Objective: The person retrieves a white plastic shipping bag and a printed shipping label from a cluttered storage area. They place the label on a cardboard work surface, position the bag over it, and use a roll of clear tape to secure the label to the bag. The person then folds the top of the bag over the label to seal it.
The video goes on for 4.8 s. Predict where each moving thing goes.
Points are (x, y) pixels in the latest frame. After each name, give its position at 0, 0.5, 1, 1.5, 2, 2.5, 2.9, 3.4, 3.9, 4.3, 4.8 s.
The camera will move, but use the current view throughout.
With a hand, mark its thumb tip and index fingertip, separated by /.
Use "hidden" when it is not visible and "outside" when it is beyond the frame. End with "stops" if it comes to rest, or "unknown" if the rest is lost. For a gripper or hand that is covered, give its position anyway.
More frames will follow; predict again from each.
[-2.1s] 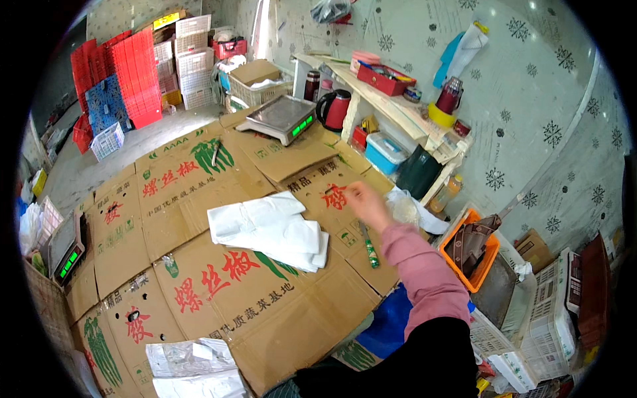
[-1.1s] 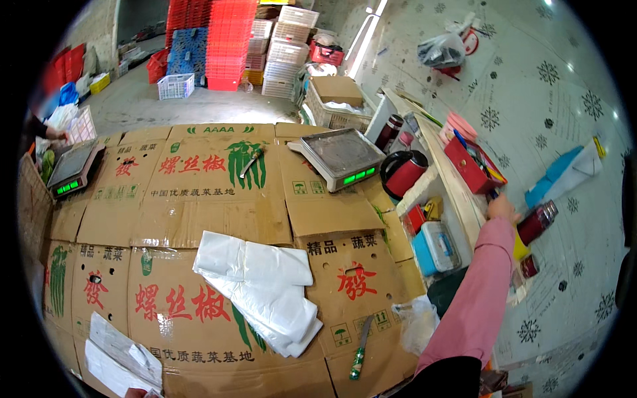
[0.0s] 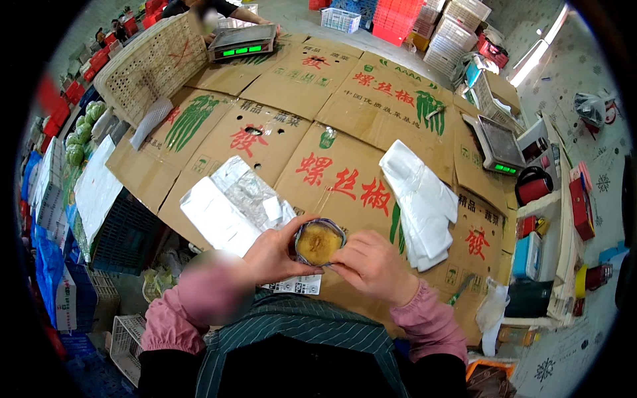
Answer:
small blue cup with yellow sponge: (318, 243) (245, 285) (345, 215) (345, 207) stops
strip of printed QR labels: (298, 285) (234, 319) (198, 323) (166, 283) (236, 248) (233, 258) (219, 277) (209, 280) (196, 239) (212, 226) (231, 255)
folded stack of white plastic bags: (237, 207) (237, 207) (237, 207) (237, 207) (237, 207) (240, 216) (242, 212) (239, 216) (229, 218) (240, 213) (233, 216)
left hand: (319, 272)/(314, 217) (251, 306)/(239, 259) (201, 324)/(207, 312) (161, 270)/(164, 263) (238, 241)/(228, 250) (234, 257)/(232, 253) (220, 279)/(223, 276) (212, 279)/(216, 277) (205, 224)/(208, 226) (217, 205)/(220, 207) (235, 245)/(227, 253)
right hand: (335, 266)/(338, 252) (245, 289)/(249, 272) (341, 217)/(352, 216) (332, 209)/(337, 199) (265, 238)/(264, 230) (248, 262)/(248, 246) (248, 261)/(246, 242) (256, 255)/(256, 251) (264, 227)/(266, 208) (248, 287)/(240, 277) (274, 241)/(274, 238)

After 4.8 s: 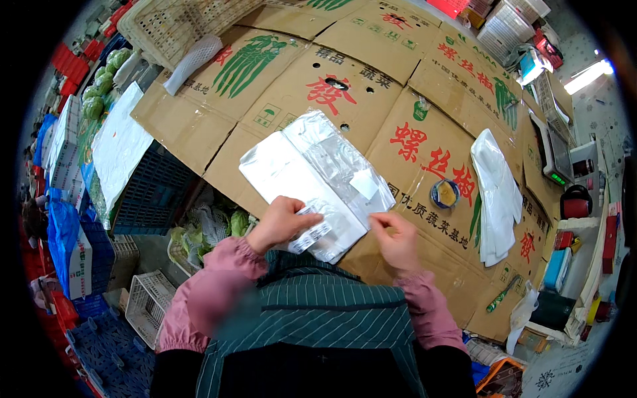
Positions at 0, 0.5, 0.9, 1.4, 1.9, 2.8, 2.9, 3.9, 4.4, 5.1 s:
strip of printed QR labels: (310, 232) (280, 244) (299, 236) (274, 245) (312, 231) (309, 231) (285, 246) (280, 247) (313, 232) (301, 245)
left hand: (317, 221)/(304, 229) (289, 240)/(290, 238) (310, 224)/(308, 224) (283, 241)/(286, 240) (314, 220)/(300, 223) (314, 227)/(298, 228) (296, 237)/(291, 236) (287, 241)/(288, 240) (316, 222)/(307, 225) (311, 245)/(316, 237)
right hand: (370, 223)/(370, 219) (333, 239)/(335, 232) (386, 198)/(386, 193) (336, 235)/(336, 231) (338, 233)/(340, 224) (332, 242)/(333, 230) (331, 244)/(332, 235) (335, 240)/(333, 236) (363, 220)/(362, 212) (340, 234)/(340, 231)

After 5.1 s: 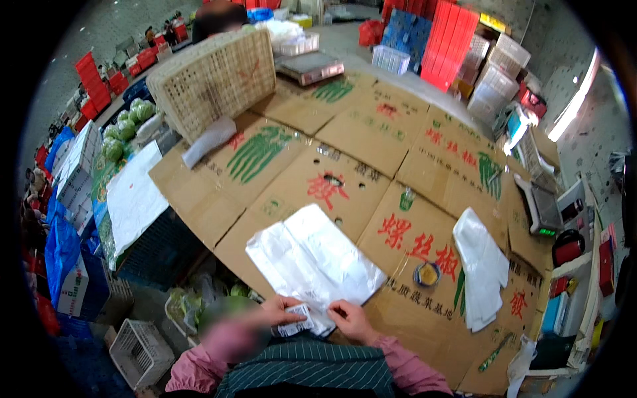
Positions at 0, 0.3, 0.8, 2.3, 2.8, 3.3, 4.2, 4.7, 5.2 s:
strip of printed QR labels: (295, 320) (294, 318) (272, 317) (303, 312) (275, 319) (301, 312) (289, 320) (245, 335) (301, 312)
left hand: (304, 320)/(308, 314) (303, 316)/(308, 309) (280, 312)/(284, 308) (312, 299)/(301, 301) (280, 316)/(284, 314) (300, 309)/(294, 308) (291, 315)/(283, 314) (250, 322)/(251, 320) (314, 303)/(294, 304)
right hand: (330, 312)/(330, 309) (373, 279)/(372, 275) (361, 293)/(364, 281) (344, 304)/(345, 297) (342, 305)/(340, 304) (320, 320)/(322, 315) (320, 319)/(322, 316) (388, 274)/(385, 273) (321, 323)/(323, 314)

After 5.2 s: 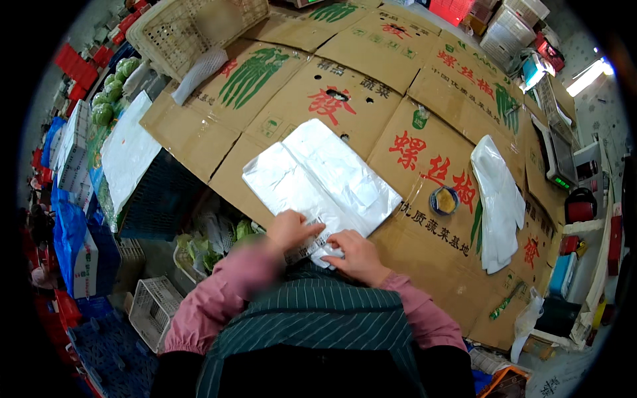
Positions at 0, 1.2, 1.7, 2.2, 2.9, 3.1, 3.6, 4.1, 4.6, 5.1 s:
strip of printed QR labels: (308, 243) (312, 240) (282, 255) (291, 251) (310, 242) (287, 252) (312, 242) (283, 251) (284, 249) (305, 240)
left hand: (321, 232)/(301, 234) (320, 229)/(305, 232) (291, 244)/(295, 242) (304, 245)/(297, 242) (316, 228)/(304, 229) (299, 243)/(295, 243) (321, 226)/(311, 226) (293, 239)/(295, 237) (296, 244)/(294, 243) (309, 228)/(298, 228)
right hand: (329, 254)/(332, 243) (337, 245)/(338, 236) (383, 212)/(381, 209) (328, 253)/(330, 247) (330, 250)/(332, 237) (329, 249)/(331, 245) (332, 244)/(336, 233) (372, 212)/(370, 211) (328, 248)/(332, 245) (327, 247)/(329, 239)

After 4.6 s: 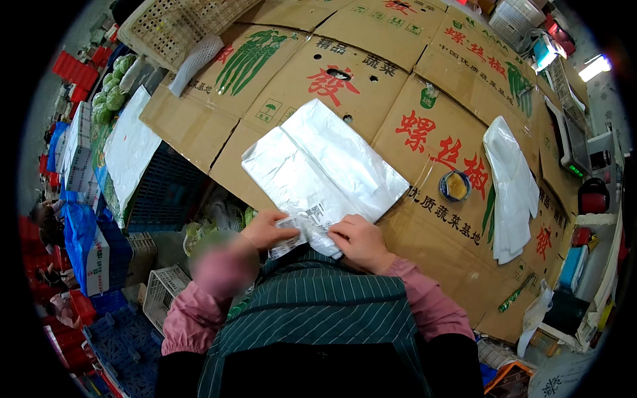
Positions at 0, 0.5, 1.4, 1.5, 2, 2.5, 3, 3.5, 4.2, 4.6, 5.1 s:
strip of printed QR labels: (287, 239) (309, 228) (286, 238) (285, 239) (311, 227) (297, 255) (301, 239) (286, 241) (281, 241) stops
left hand: (298, 233)/(297, 231) (313, 215)/(301, 215) (294, 227)/(302, 221) (292, 227)/(301, 221) (323, 212)/(305, 213) (303, 241)/(305, 241) (305, 222)/(308, 222) (289, 224)/(292, 223) (282, 223)/(285, 222) stops
right hand: (332, 237)/(336, 233) (330, 236)/(332, 227) (397, 183)/(396, 183) (401, 182)/(399, 182) (331, 238)/(337, 230) (403, 187)/(401, 184) (387, 200)/(391, 191) (359, 230)/(355, 218) (360, 216)/(357, 205) (337, 235)/(329, 227) (338, 221)/(337, 217)

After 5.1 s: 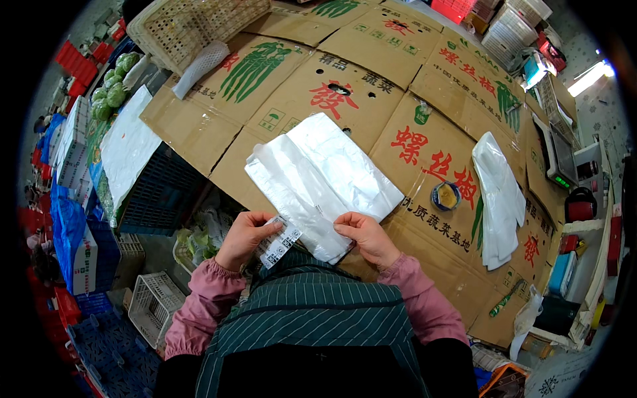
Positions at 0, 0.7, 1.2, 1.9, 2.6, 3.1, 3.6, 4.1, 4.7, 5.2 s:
strip of printed QR labels: (279, 242) (313, 233) (298, 245) (277, 252) (281, 243) (292, 240) (274, 245) (298, 238) (308, 236) (284, 240)
left hand: (280, 224)/(284, 225) (320, 219)/(317, 216) (305, 243)/(303, 231) (285, 246)/(293, 237) (291, 237)/(290, 237) (304, 228)/(305, 227) (283, 238)/(285, 237) (304, 231)/(294, 230) (316, 221)/(306, 223) (295, 228)/(296, 228)
right hand: (337, 227)/(335, 224) (347, 225)/(347, 220) (329, 236)/(324, 224) (364, 217)/(364, 214) (325, 244)/(326, 239) (397, 194)/(395, 190) (356, 222)/(356, 218) (324, 247)/(327, 238) (352, 222)/(352, 211) (381, 201)/(380, 198)

